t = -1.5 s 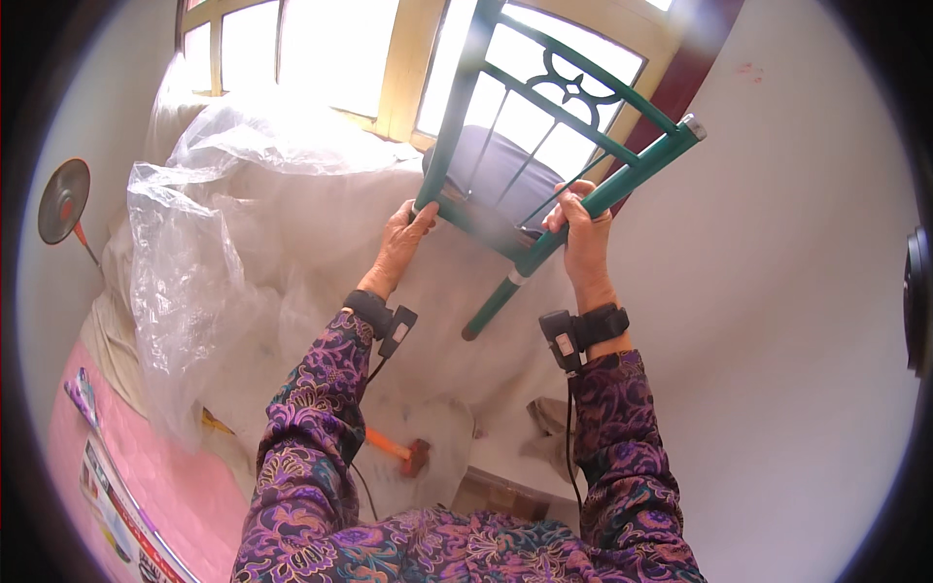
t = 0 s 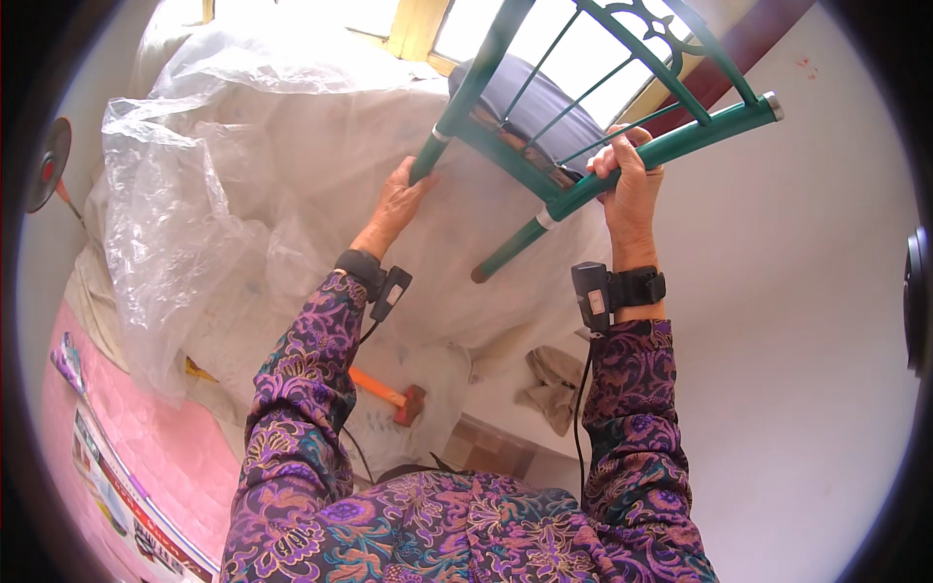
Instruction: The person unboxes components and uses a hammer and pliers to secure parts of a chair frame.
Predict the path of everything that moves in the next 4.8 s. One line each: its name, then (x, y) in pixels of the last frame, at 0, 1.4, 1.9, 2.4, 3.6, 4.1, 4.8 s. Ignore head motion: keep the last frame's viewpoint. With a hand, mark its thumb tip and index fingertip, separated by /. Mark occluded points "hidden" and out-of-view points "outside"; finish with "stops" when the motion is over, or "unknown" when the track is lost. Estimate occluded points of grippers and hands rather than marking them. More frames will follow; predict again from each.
green metal chair with gray seat: (528, 120) (493, 111) (443, 99) (419, 64) (540, 62) (559, 53) (514, 82)
left hand: (439, 173)/(431, 170) (387, 157)/(391, 159) (329, 180)/(347, 177) (293, 164)/(311, 163) (426, 100)/(419, 111) (441, 97)/(432, 102) (418, 138)/(409, 157)
right hand: (616, 136)/(615, 131) (486, 212)/(502, 195) (485, 203)/(496, 196) (524, 184)/(538, 160) (555, 155)/(564, 139) (573, 153)/(581, 152) (517, 177)/(525, 178)

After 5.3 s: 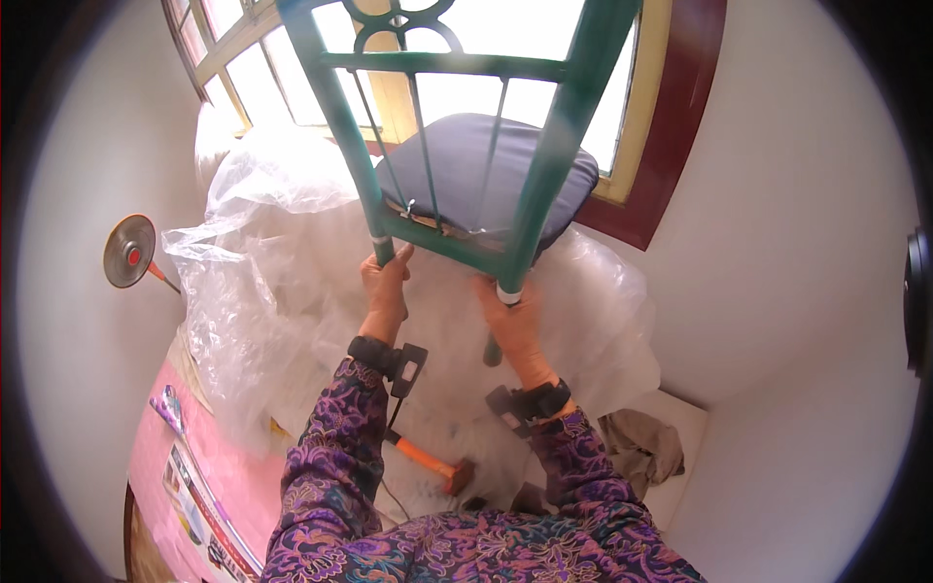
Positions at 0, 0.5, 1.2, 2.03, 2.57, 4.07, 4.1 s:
green metal chair with gray seat: (469, 178) (467, 178) (470, 189) (453, 187) (451, 187) (471, 184) (469, 183)
left hand: (409, 247)/(404, 261) (409, 248)/(398, 269) (407, 258)/(401, 273) (379, 237)/(381, 242) (387, 246)/(389, 253) (406, 244)/(406, 243) (408, 247)/(410, 247)
right hand: (479, 279)/(486, 279) (477, 278)/(486, 279) (479, 287)/(485, 286) (470, 286)/(479, 272) (468, 293)/(475, 289) (504, 282)/(559, 240) (503, 282)/(561, 236)

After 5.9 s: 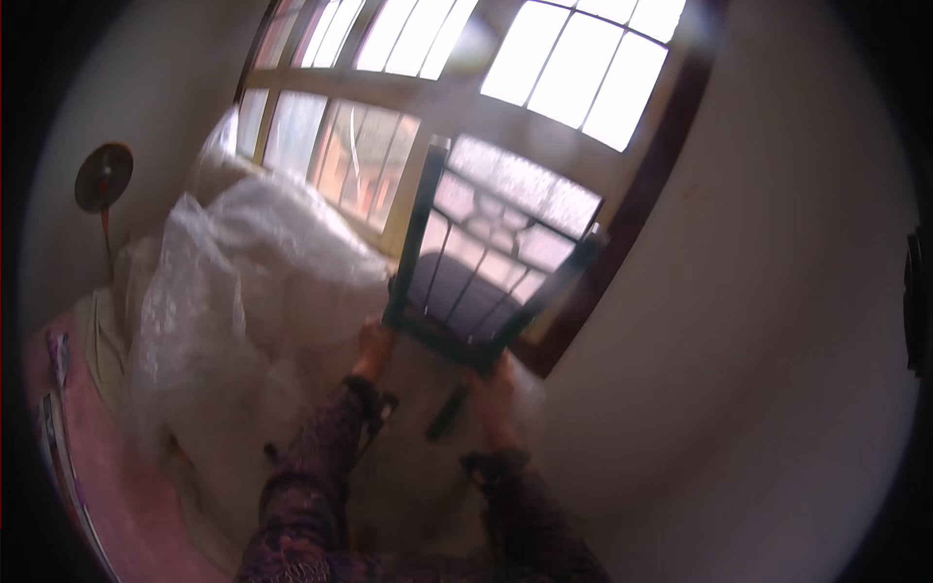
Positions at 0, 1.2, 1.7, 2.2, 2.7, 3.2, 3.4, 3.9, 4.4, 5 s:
green metal chair with gray seat: (464, 299) (408, 279) (400, 279) (403, 284) (399, 283) (400, 277) (403, 316) stops
left hand: (385, 321)/(381, 326) (348, 297)/(346, 306) (350, 309)/(344, 319) (346, 311)/(333, 311) (338, 310)/(325, 302) (376, 295)/(366, 271) (378, 295)/(367, 271) (364, 304)/(357, 281) (248, 527)/(244, 523) outside
right hand: (458, 368)/(482, 344) (412, 333)/(443, 299) (442, 341)/(473, 310) (439, 351)/(460, 321) (439, 352)/(459, 321) (435, 350)/(456, 319) (428, 333)/(451, 290) (431, 329)/(450, 288) (455, 339)/(480, 320) (450, 325)/(466, 300)

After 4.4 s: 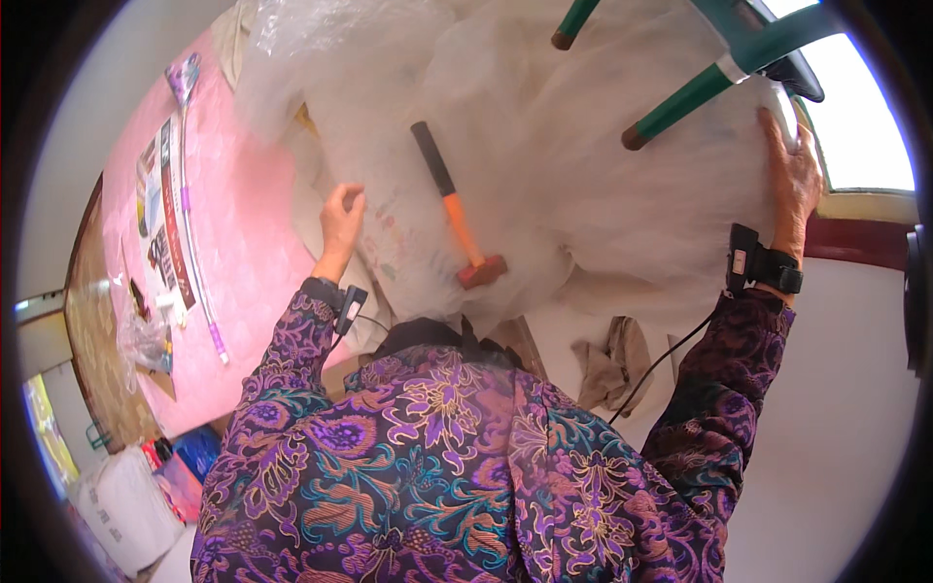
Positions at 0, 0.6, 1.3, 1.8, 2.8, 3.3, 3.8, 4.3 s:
left hand: (364, 195)/(362, 189) (366, 326)/(365, 324) (340, 351)/(342, 353) (334, 353)/(337, 353) (331, 395)/(337, 395) (340, 446)/(345, 445) (329, 473)/(336, 469) (185, 440)/(185, 440)
right hand: (767, 116)/(798, 126) (767, 95)/(793, 88) (781, 119)/(805, 107) (757, 105)/(785, 87) (488, 181)/(498, 160) (493, 176)/(502, 154) (492, 173)/(502, 154) (488, 180)/(494, 148)

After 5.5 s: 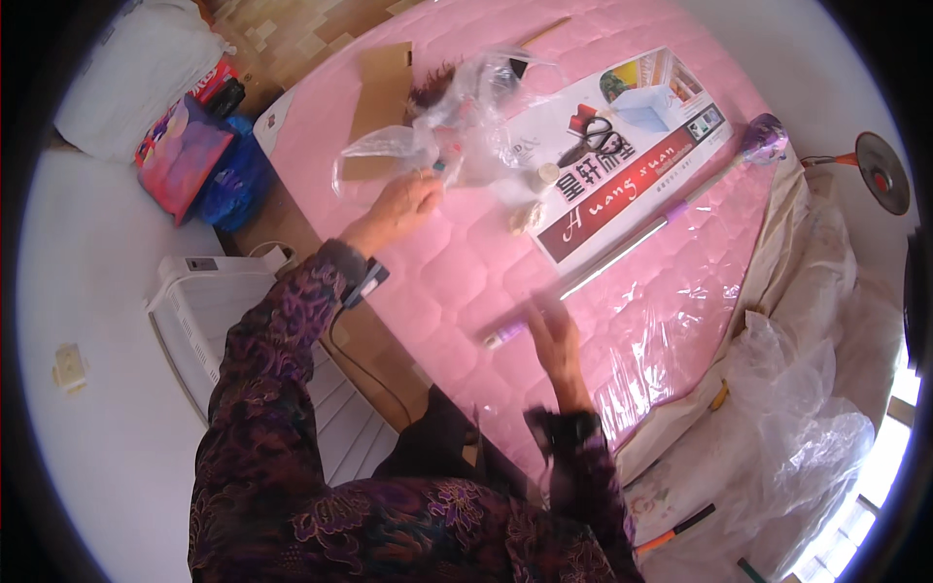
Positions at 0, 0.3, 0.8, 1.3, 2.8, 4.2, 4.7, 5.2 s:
clear plastic bag: (452, 124) (490, 178) (516, 240) (451, 265) (448, 315) (413, 307) (421, 291) (412, 288)
pliers with yellow and teal handles: (442, 163) (456, 246) hidden hidden (477, 354) (421, 298) (412, 319) (460, 327)
left hand: (437, 194)/(435, 195) (458, 315)/(458, 309) (472, 275)/(477, 267) (469, 286)/(463, 269) (469, 312)/(478, 314) (411, 279)/(419, 289) (408, 295)/(411, 303) (459, 304)/(469, 317)
right hand: (528, 311)/(535, 300) (467, 268)/(473, 266) (487, 331)/(481, 328) (497, 338)/(493, 331) (552, 272)/(551, 258) (462, 337)/(472, 311) (484, 304)/(495, 291) (454, 362)/(474, 335)

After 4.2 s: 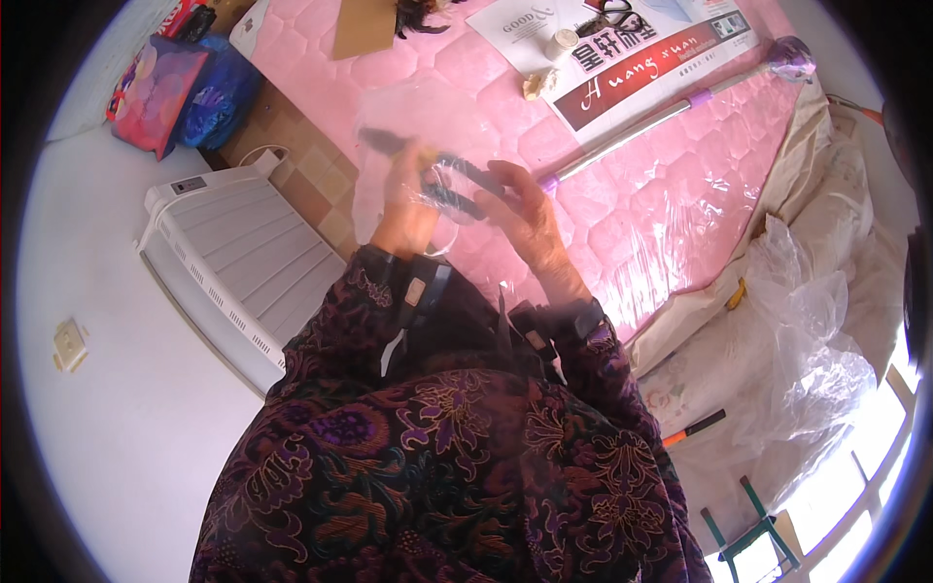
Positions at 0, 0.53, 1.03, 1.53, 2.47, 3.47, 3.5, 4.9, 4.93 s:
clear plastic bag: (423, 168) (431, 152) (420, 150) (413, 135) outside stops
pliers with yellow and teal handles: (430, 163) (421, 189) (476, 193) (540, 288) (645, 373) (700, 393) (700, 392) (694, 400) (694, 400)
left hand: (418, 141)/(428, 151) (416, 161)/(419, 170) (474, 167)/(485, 181) (400, 104)/(395, 101) (488, 125)/(493, 127) (536, 304)/(529, 297) (535, 304)/(528, 297) (700, 362)/(704, 361) (700, 360)/(705, 360)
right hand: (481, 199)/(489, 171) (504, 163)/(515, 151) (470, 230)/(491, 202) (540, 330)/(548, 322) (629, 384)/(631, 382) (689, 394)/(695, 401) (689, 393)/(695, 401) (662, 389)/(663, 395) (662, 390)/(665, 396)

